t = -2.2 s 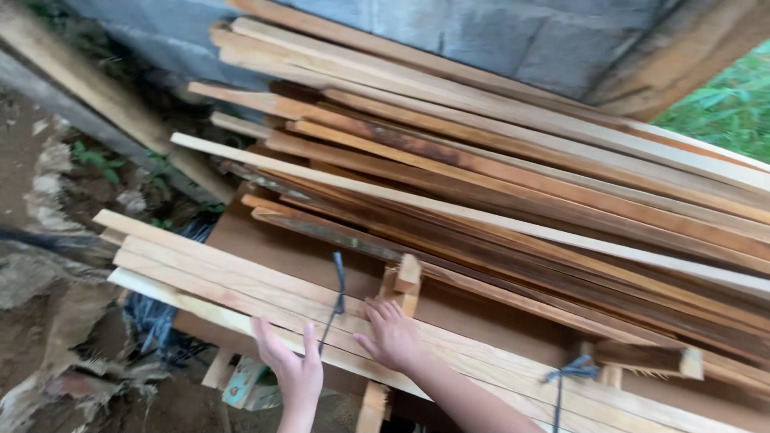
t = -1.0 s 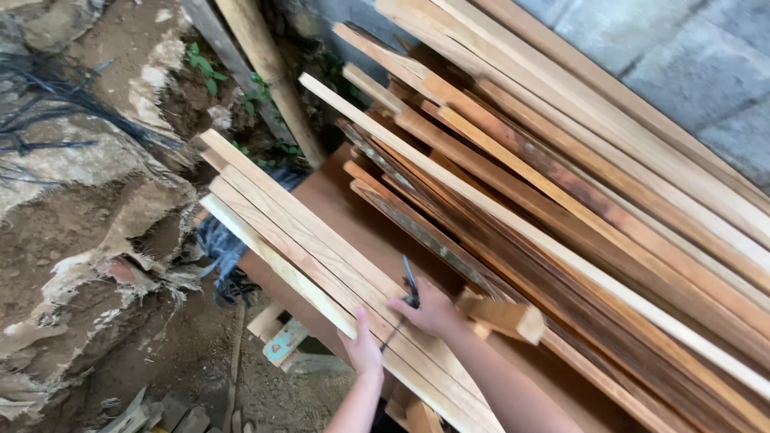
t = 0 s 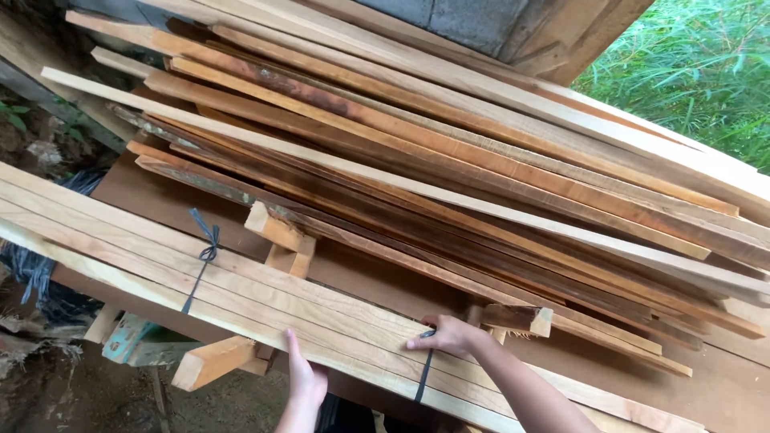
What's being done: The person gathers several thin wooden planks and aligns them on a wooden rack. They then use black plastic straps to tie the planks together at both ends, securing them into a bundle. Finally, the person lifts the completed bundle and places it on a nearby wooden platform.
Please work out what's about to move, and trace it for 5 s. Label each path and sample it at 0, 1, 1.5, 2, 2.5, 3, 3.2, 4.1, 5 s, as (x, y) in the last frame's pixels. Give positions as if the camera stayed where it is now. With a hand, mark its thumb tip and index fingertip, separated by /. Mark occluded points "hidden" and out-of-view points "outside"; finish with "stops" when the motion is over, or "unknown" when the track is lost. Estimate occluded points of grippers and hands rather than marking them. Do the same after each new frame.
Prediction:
bundle of wooden planks tied with black straps: (319, 325) (314, 328) (320, 314) (340, 324) (457, 385) outside outside outside outside
left hand: (284, 333)/(304, 328) (285, 332)/(292, 335) (289, 330)/(302, 323) (300, 356)/(321, 343) outside/(436, 428) outside outside outside outside
right hand: (409, 348)/(425, 322) (408, 359)/(424, 329) (412, 353)/(432, 322) (464, 374)/(481, 325) outside outside outside outside outside

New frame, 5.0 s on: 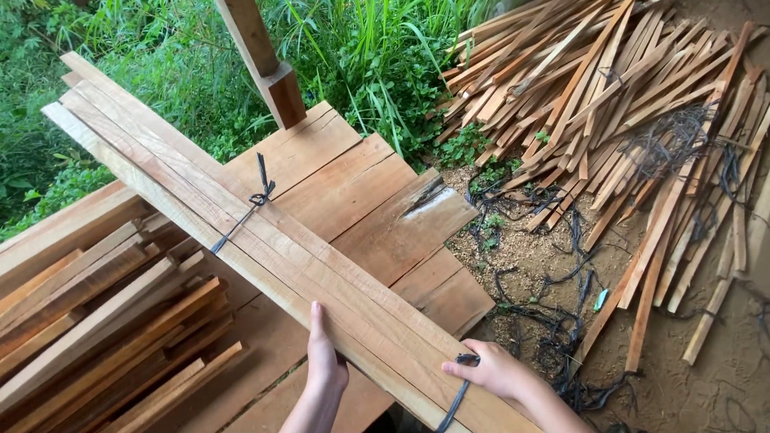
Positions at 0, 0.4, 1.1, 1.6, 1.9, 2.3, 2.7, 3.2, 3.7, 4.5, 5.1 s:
bundle of wooden planks tied with black straps: (343, 303) (346, 261) (361, 247) (356, 243) (355, 245) (353, 249) (355, 252) (350, 233) (348, 235) (353, 242) (353, 242)
left hand: (314, 308)/(325, 312) (304, 259)/(315, 264) (326, 233)/(331, 245) (322, 227)/(329, 240) (335, 219)/(322, 236) (348, 245)/(334, 249) (353, 268)/(348, 257) (364, 274)/(343, 269) (392, 325)/(379, 314) (365, 355)/(342, 330) outside
right hand: (443, 366)/(461, 366) (433, 326)/(451, 337) (429, 311)/(448, 327) (420, 304)/(435, 320) (420, 307)/(434, 295) (423, 300)/(429, 296) (428, 298)/(433, 297) (446, 315)/(458, 304) (467, 349)/(479, 356) (453, 346)/(466, 321) outside

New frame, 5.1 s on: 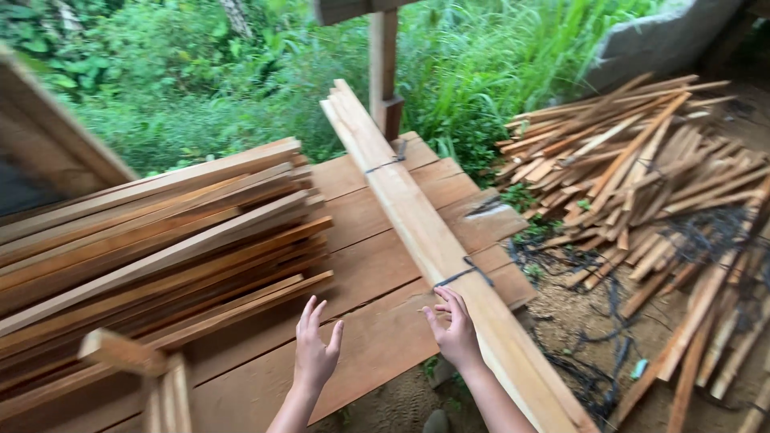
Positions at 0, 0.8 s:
left hand: (341, 325)/(325, 304) (226, 391)/(214, 368)
right hand: (425, 311)/(436, 290) (319, 362)/(325, 336)

